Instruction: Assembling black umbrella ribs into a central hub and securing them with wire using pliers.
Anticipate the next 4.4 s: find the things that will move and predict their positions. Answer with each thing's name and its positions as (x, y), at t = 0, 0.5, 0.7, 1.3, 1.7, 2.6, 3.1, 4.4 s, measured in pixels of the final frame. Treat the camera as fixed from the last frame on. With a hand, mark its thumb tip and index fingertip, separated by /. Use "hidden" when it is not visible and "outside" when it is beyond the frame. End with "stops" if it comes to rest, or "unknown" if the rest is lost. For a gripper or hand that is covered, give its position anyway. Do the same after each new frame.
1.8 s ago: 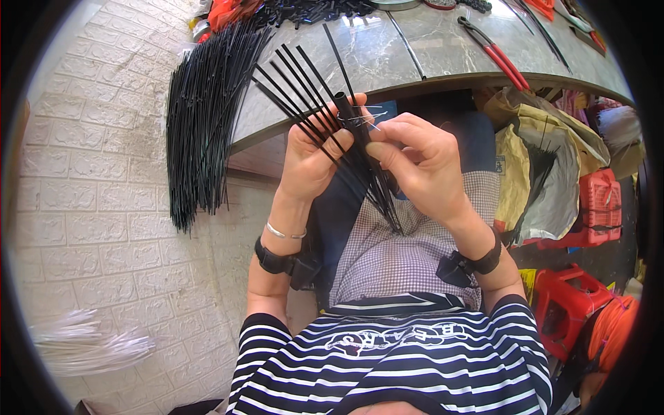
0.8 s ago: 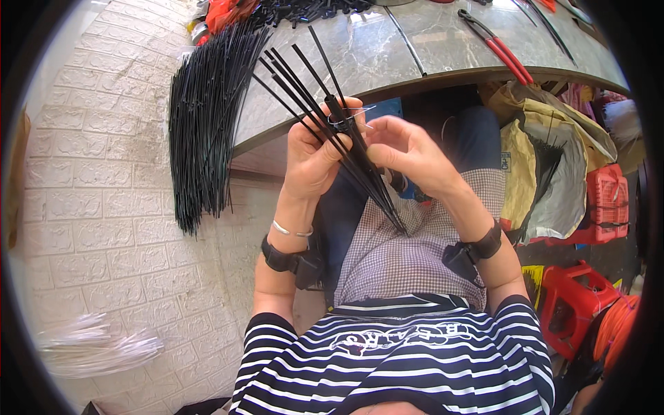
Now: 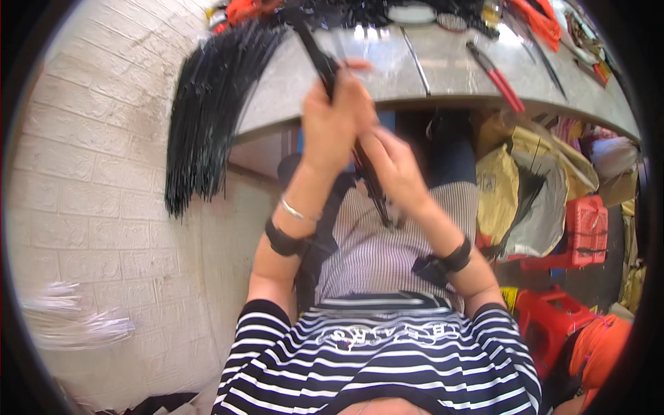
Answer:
black umbrella rib assembly with wire: (345, 114) (295, 81) (293, 80) (357, 79) (368, 91) (345, 87) (343, 88) (361, 105)
red-handled pliers: (495, 77) (495, 77) (495, 77) (495, 77) (495, 77) (415, 100) (411, 89) (421, 145)
left hand: (327, 63)/(348, 66) (226, 33)/(309, 24) (244, 10)/(297, 16) (314, 67)/(358, 38) (349, 78)/(374, 52) (320, 59)/(366, 67) (317, 59)/(363, 66) (334, 90)/(383, 94)
right hand: (370, 136)/(364, 143) (421, 117)/(414, 114) (414, 103)/(406, 98) (364, 103)/(372, 56) (383, 96)/(387, 82) (433, 124)/(421, 100) (437, 110)/(418, 81) (426, 184)/(431, 159)

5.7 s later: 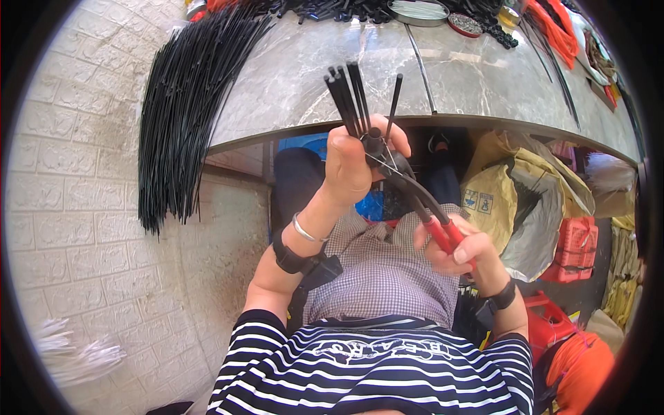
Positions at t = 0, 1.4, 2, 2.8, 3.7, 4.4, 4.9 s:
black umbrella rib assembly with wire: (373, 154) (372, 150) (351, 135) (349, 178) (397, 141) (389, 124) (376, 137)
red-handled pliers: (431, 213) (438, 211) (421, 205) (449, 64) stops
left hand: (328, 153)/(395, 150) (352, 151)/(397, 137) (304, 109)/(385, 112) (265, 157)/(411, 175) (402, 143)/(397, 107) (391, 140)/(382, 117) (377, 145)/(370, 131)
right hand: (458, 257)/(417, 243) (453, 229)/(442, 236) (433, 224)/(411, 210) (429, 191)/(428, 121) (428, 108)/(416, 68) (397, 108)/(364, 89) outside

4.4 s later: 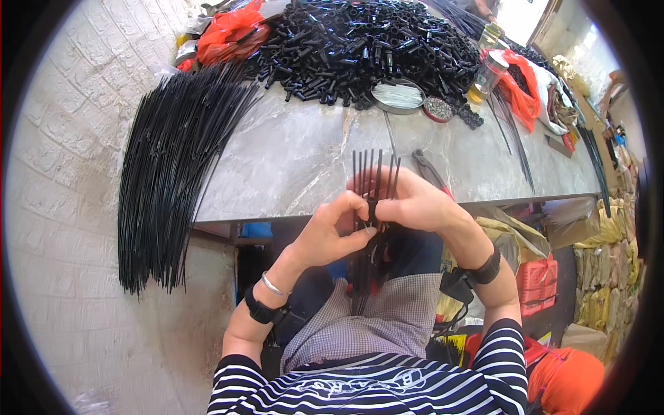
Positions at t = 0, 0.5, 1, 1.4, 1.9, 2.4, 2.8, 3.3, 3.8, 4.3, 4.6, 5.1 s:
black umbrella rib assembly with wire: (369, 223) (355, 230) (348, 228) (356, 232) (365, 245) (372, 240) (368, 237) (366, 241) (370, 239) (366, 238) (372, 238) (374, 233)
black plastic tubular hub: hidden hidden hidden (371, 65) (451, 148) (393, 194) (377, 188) (373, 194) (382, 203) (372, 195) (374, 187) (377, 182)
left hand: (369, 234)/(364, 217) (356, 236)/(351, 225) (350, 238)/(344, 226) (359, 237)/(355, 226) (364, 243)/(359, 232) (377, 237)/(361, 179) (374, 230)/(359, 186) (372, 230)/(355, 202) (375, 235)/(364, 213) (373, 232)/(360, 211) (371, 224)/(360, 203) (361, 213)/(362, 190)
right hand: (378, 211)/(350, 190) (365, 62)/(364, 58) (350, 64)/(351, 58) (370, 60)/(367, 59) (468, 146)/(449, 129) (390, 193)/(408, 181) (372, 185)/(396, 174) (369, 190)/(393, 187) (372, 200)/(401, 199) (384, 201)/(394, 197) (392, 243)/(385, 207) (373, 241)/(375, 233)

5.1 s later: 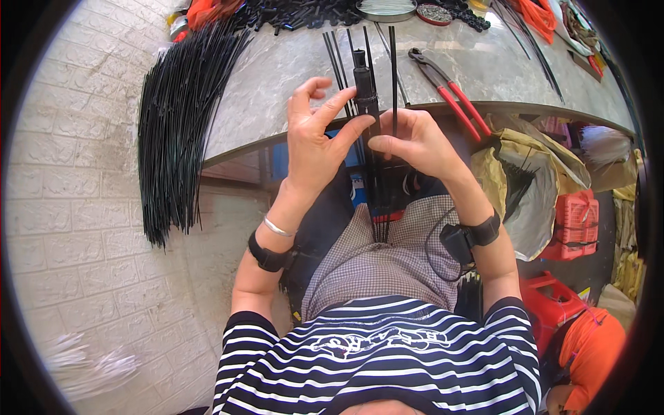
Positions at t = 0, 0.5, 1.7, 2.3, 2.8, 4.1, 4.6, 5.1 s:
black umbrella rib assembly with wire: (372, 135) (357, 140) (360, 137) (364, 136) (368, 137) (359, 141) (356, 140) (351, 142)
black plastic tubular hub: (363, 79) (338, 88) (337, 89) (342, 84) (345, 81) (331, 86) (329, 87) (317, 91)
left hand: (353, 114)/(347, 88) (343, 122)/(334, 95) (339, 122)/(350, 100) (345, 113)/(355, 92) (348, 110)/(357, 90) (338, 115)/(343, 94) (329, 118)/(337, 91) (328, 119)/(333, 98)
right hand: (373, 144)/(377, 138) (357, 154)/(362, 143) (349, 135)/(370, 128) (361, 120)/(365, 117) (365, 122)/(368, 115) (350, 127)/(354, 121) (343, 127)/(359, 113) (342, 127)/(347, 119)

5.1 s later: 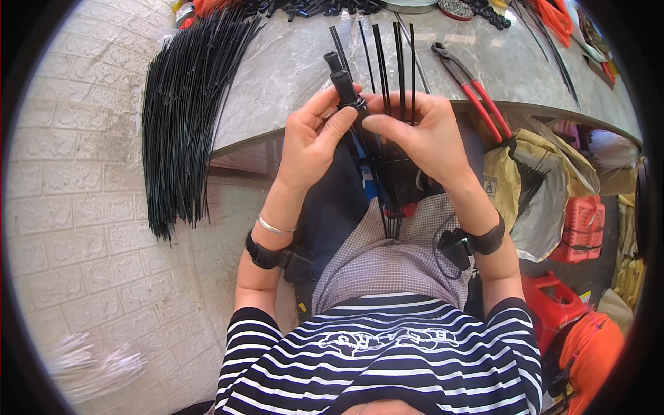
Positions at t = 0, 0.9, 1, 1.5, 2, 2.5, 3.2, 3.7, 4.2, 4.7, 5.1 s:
black umbrella rib assembly with wire: (376, 137) (375, 145) (373, 145) (387, 159) (402, 148) (401, 147) (400, 143) (378, 142) (371, 147) (357, 149) (311, 164)
black plastic tubular hub: (341, 81) (338, 100) (338, 98) (378, 118) (373, 84) (368, 82) (369, 81) (363, 76) (355, 80) (341, 85) (263, 107)
left hand: (353, 111)/(357, 89) (349, 129)/(361, 110) (349, 129)/(360, 110) (381, 165)/(383, 123) (374, 122)/(369, 86) (371, 119)/(372, 89) (371, 117)/(378, 92) (366, 110)/(377, 90) (354, 114)/(371, 93) (374, 117)/(367, 96) (276, 104)/(277, 110)
right hand: (368, 121)/(372, 113) (365, 134)/(376, 115) (364, 133)/(374, 112) (392, 157)/(358, 152) (384, 133)/(390, 127) (386, 138)/(395, 126) (385, 126)/(393, 120) (371, 166)/(380, 127) (382, 130)/(391, 124) (365, 133)/(383, 124) (444, 129)/(442, 120)

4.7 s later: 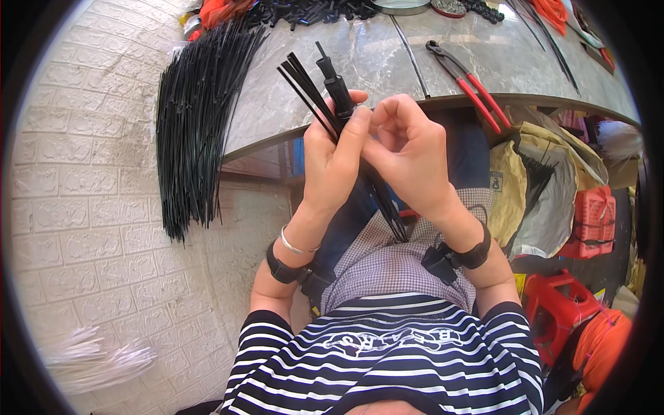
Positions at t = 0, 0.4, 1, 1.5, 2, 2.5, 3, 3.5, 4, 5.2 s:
black umbrella rib assembly with wire: (355, 147) (317, 167) (257, 201) (248, 199) (223, 141) (358, 153) (357, 143) (356, 138) (357, 143) (363, 162)
black plastic tubular hub: (336, 88) (270, 114) (166, 199) (136, 203) (131, 132) (330, 80) (344, 84) (342, 85) (342, 88) (341, 100)
left hand: (368, 116)/(362, 98) (282, 111)/(284, 117) (168, 183)/(174, 189) (137, 190)/(142, 191) (133, 151)/(142, 114) (327, 117)/(358, 68) (326, 98)/(360, 74) (325, 101)/(368, 86) (324, 103)/(374, 91) (332, 128)/(382, 114)
right hand: (362, 132)/(377, 123) (442, 126)/(441, 118) (425, 215)/(427, 209) (415, 208)/(411, 200) (452, 150)/(451, 137) (394, 141)/(394, 125) (372, 124)/(373, 112) (370, 121)/(368, 115) (373, 126)/(368, 123) (368, 148)/(372, 136)

